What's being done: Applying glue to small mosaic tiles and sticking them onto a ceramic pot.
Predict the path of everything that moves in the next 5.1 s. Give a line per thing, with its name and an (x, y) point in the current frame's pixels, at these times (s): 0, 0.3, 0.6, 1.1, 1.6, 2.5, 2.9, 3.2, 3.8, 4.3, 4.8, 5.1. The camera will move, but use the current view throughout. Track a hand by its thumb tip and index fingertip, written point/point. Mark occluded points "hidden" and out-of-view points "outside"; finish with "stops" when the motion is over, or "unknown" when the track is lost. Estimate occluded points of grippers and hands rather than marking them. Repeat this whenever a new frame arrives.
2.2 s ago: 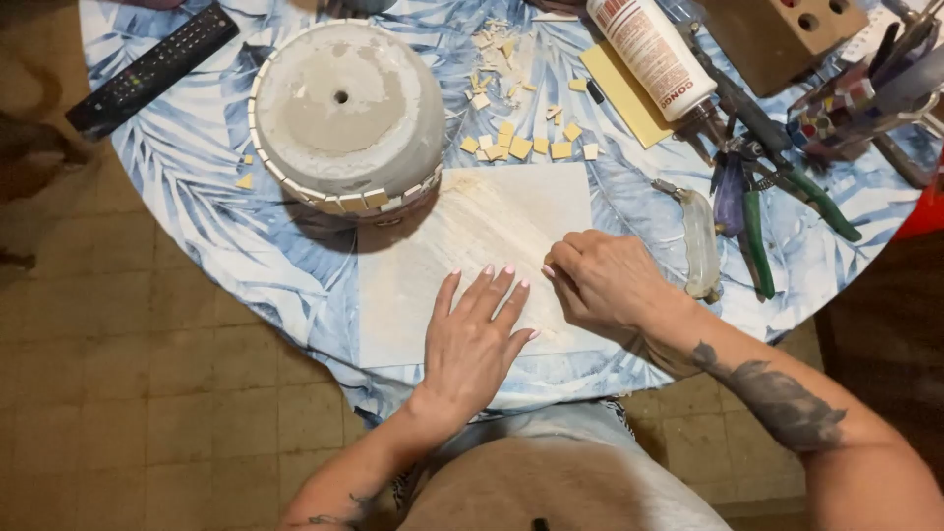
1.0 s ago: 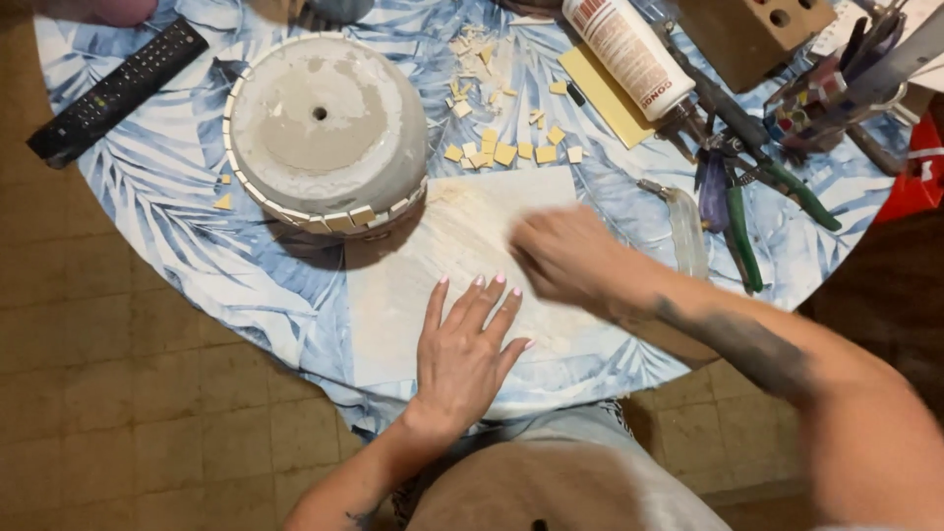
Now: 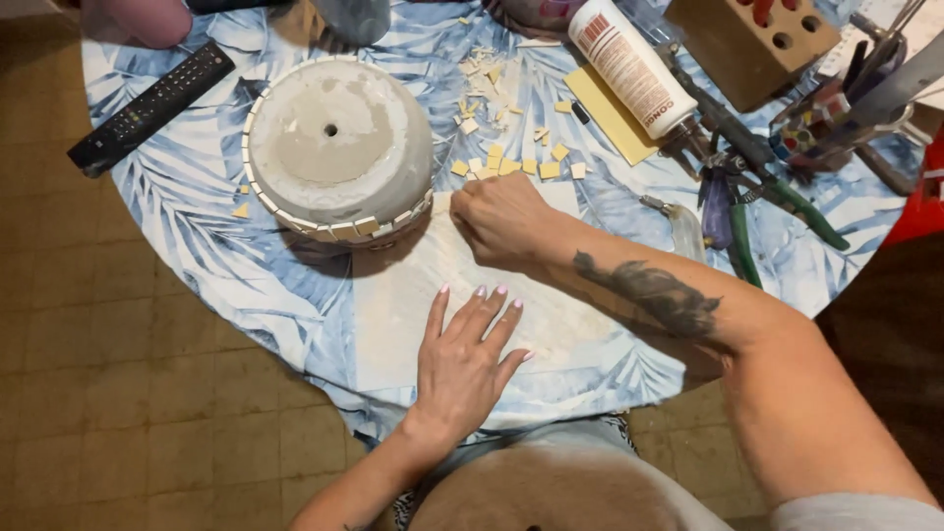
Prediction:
small yellow mosaic tile: hidden hidden hidden hidden hidden (554, 287) (545, 293) (537, 300) hidden hidden hidden hidden
left hand: (530, 350)/(519, 307) (528, 348)/(519, 305) (527, 348)/(517, 305) (528, 351)/(517, 307) (529, 351)/(517, 307) (564, 320)/(540, 270) (554, 306)/(543, 276) (547, 312)/(540, 274) (533, 365)/(525, 316) stops
right hand: (459, 217)/(469, 221) (575, 305)/(585, 308) (467, 223)/(474, 222) (471, 224)/(479, 230) (501, 253)/(510, 248) (566, 280)/(565, 306) (557, 289)/(571, 321) (541, 295)/(558, 321) (461, 227)/(475, 228) (497, 249)/(505, 251) (544, 296)/(558, 294) (482, 245)/(495, 244)

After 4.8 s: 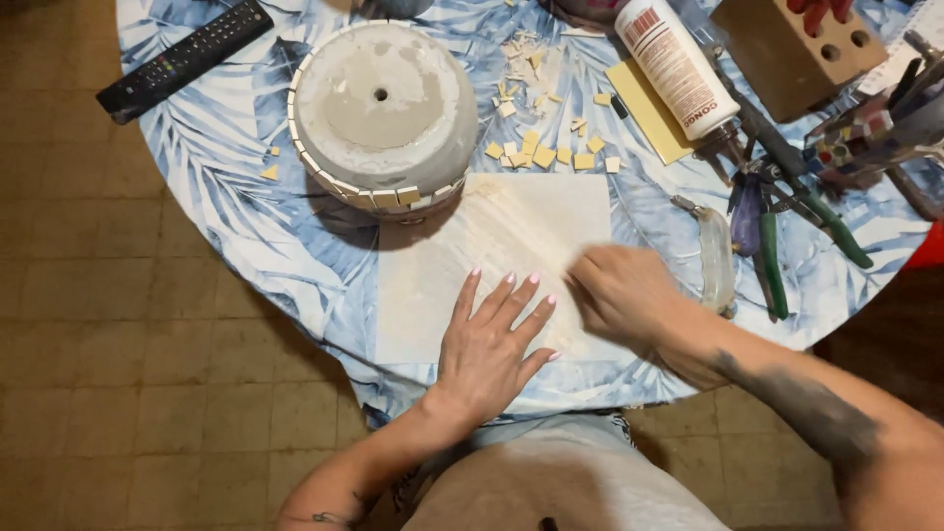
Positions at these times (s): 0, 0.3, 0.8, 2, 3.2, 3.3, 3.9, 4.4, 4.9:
left hand: (558, 350)/(553, 303) (556, 352)/(551, 304) (557, 354)/(552, 306) (591, 307)/(593, 275) (560, 368)/(556, 315) (567, 377)/(556, 316) (580, 400)/(555, 313) stops
right hand: (573, 285)/(586, 285) (514, 229)/(528, 230) (483, 198)/(493, 204) (612, 272)/(612, 306) (587, 308)/(597, 306) (591, 314)/(602, 309) (589, 298)/(607, 306) (587, 309)/(601, 308) (554, 270)/(554, 264)

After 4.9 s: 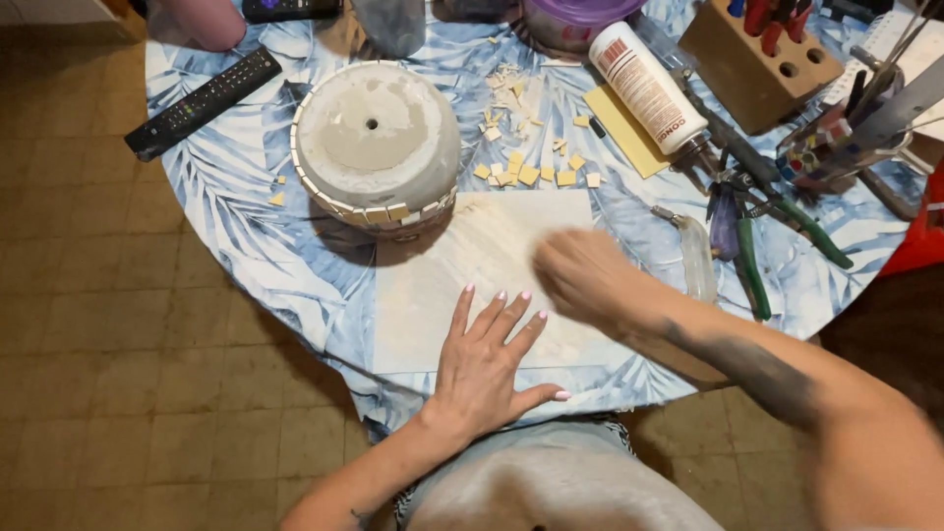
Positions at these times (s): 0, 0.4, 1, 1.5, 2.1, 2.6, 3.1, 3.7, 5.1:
left hand: (568, 398)/(545, 317) (601, 331)/(569, 269) (577, 305)/(574, 281) (571, 310)/(565, 280) (571, 357)/(557, 302) (571, 396)/(551, 322) (573, 400)/(549, 321) (573, 403)/(548, 321) (581, 316)/(565, 254)
right hand: (542, 275)/(541, 269) (590, 284)/(597, 309) (588, 281)/(593, 318) (577, 289)/(577, 316) (582, 303)/(600, 314) (482, 214)/(493, 222) (496, 231)/(509, 232) (507, 247)/(520, 250) (574, 280)/(576, 319)

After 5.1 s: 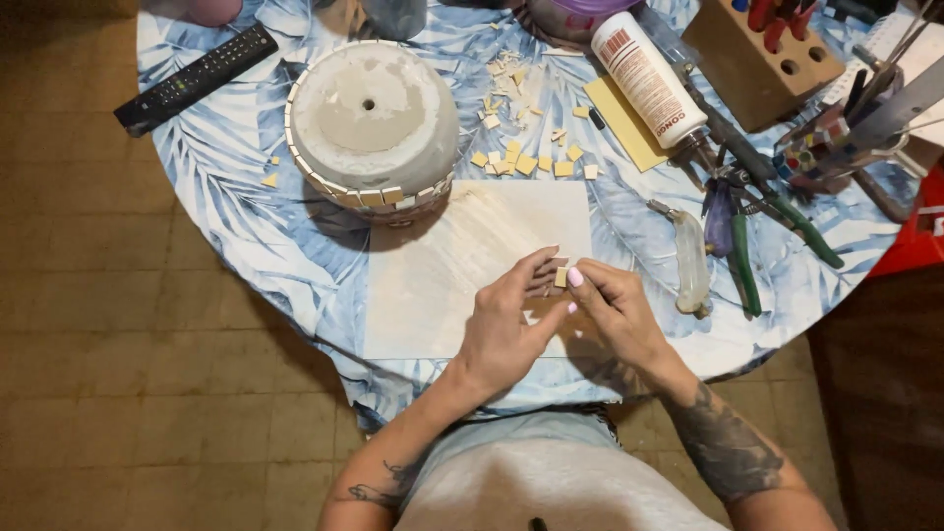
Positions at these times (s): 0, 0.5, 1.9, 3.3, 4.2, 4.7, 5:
left hand: (569, 306)/(556, 243) (559, 299)/(564, 260) (548, 382)/(528, 309) (560, 306)/(564, 269) (548, 376)/(534, 312) (546, 379)/(532, 312) (563, 350)/(543, 291)
right hand: (564, 269)/(564, 308) (576, 280)/(581, 321) (560, 299)/(576, 302) (575, 288)/(589, 331) (534, 285)/(548, 281) (480, 221)/(491, 220) (591, 308)/(600, 314)

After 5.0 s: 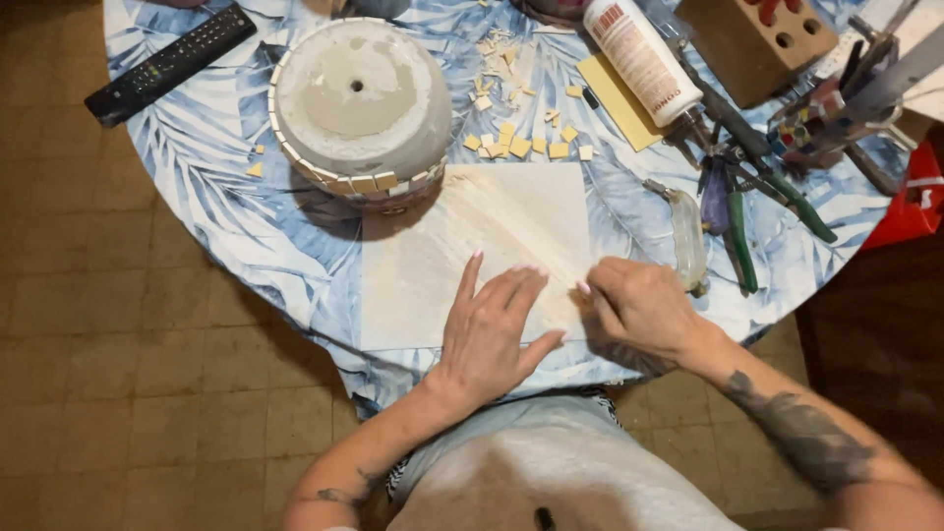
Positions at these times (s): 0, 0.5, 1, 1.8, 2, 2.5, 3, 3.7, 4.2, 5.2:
small yellow mosaic tile: hidden (566, 262) (567, 271) (564, 278) (561, 283) (555, 272) (544, 267) stops
white glue bottle with red lettering: (643, 60) (643, 60) (643, 60) (643, 60) (643, 60) (645, 56) (650, 43) (762, 168) (740, 179) (743, 191)
left hand: (567, 336)/(545, 277) (566, 280)/(565, 239) (568, 284)/(565, 250) (570, 288)/(568, 260) (580, 316)/(555, 261) (557, 284)/(554, 269) (542, 280)/(541, 260) (544, 277)/(540, 253) (539, 277)/(541, 250) (547, 280)/(545, 256)
right hand: (593, 292)/(602, 298) (575, 252)/(582, 294) (595, 261)/(567, 296) (570, 269)/(563, 302) (577, 281)/(573, 280) (611, 150)/(648, 105) (640, 69)/(668, 53) (666, 263)/(694, 141) (612, 270)/(655, 183) (622, 275)/(665, 191)

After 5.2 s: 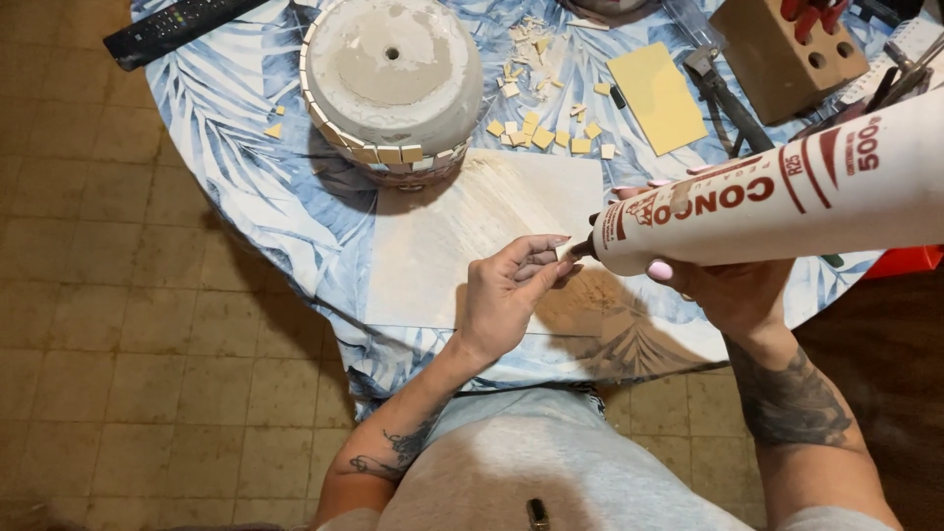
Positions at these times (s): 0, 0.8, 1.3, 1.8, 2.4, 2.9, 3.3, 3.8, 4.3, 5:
small yellow mosaic tile: (565, 249) (559, 256) (559, 258) (560, 258) (558, 256) (558, 253) (558, 253) (528, 243) (500, 234) (474, 213)
white glue bottle with red lettering: (770, 198) (768, 205) (768, 218) (770, 214) (769, 214) (770, 207) (732, 76) (656, 86) (645, 86) (645, 86)
left hand: (566, 266)/(566, 242) (572, 273)/(563, 244) (569, 275)/(562, 247) (571, 275)/(565, 248) (569, 273)/(561, 246) (563, 272)/(560, 245) (566, 270)/(559, 242) (514, 233)/(535, 236) (497, 223)/(507, 238) (456, 208)/(481, 224)
right hand: (647, 265)/(703, 184) (646, 265)/(723, 200) (679, 287)/(705, 214) (660, 249)/(660, 281) (658, 248)/(655, 276) (662, 260)/(712, 229) (680, 123)/(740, 55) (640, 124)/(678, 85) (512, 236)/(512, 232) (477, 207)/(478, 195)

